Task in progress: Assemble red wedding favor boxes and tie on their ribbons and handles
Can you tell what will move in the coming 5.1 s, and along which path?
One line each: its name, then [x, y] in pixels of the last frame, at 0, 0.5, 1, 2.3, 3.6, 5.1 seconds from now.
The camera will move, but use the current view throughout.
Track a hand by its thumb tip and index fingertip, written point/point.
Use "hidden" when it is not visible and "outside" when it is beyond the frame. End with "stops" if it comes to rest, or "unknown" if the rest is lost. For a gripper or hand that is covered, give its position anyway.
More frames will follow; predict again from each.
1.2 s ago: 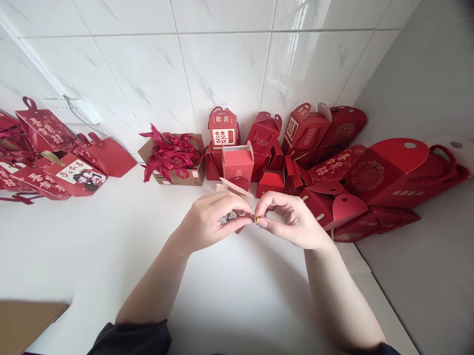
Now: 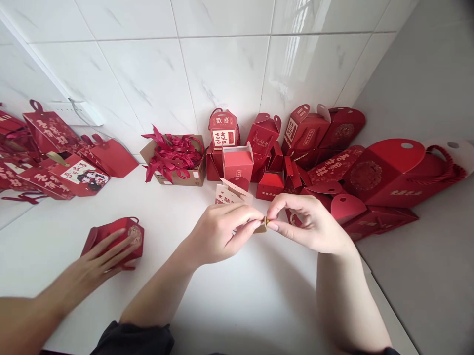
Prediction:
red favor box with cartoon wedding couple: [233, 206] [233, 206] [233, 206] [236, 208] [245, 216] [246, 219]
gold strap handle: [263, 225] [268, 233] [265, 220] [265, 181] [254, 194] [253, 199]
left hand: [252, 223]/[258, 226] [253, 231]/[265, 235] [265, 236]/[265, 225] [241, 211]/[239, 189] [240, 206]/[247, 199] [250, 205]/[252, 208]
right hand: [268, 226]/[270, 224] [273, 238]/[274, 233] [266, 227]/[273, 225] [264, 187]/[264, 194] [258, 190]/[255, 192] [256, 189]/[250, 185]

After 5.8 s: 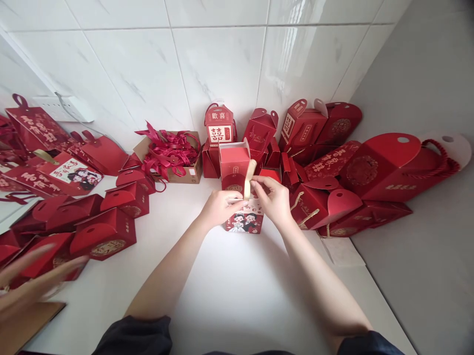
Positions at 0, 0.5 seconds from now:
gold strap handle: [248, 180] [231, 174]
left hand: [247, 201]/[245, 206] [237, 189]/[234, 200]
right hand: [256, 183]/[251, 179] [244, 197]/[248, 195]

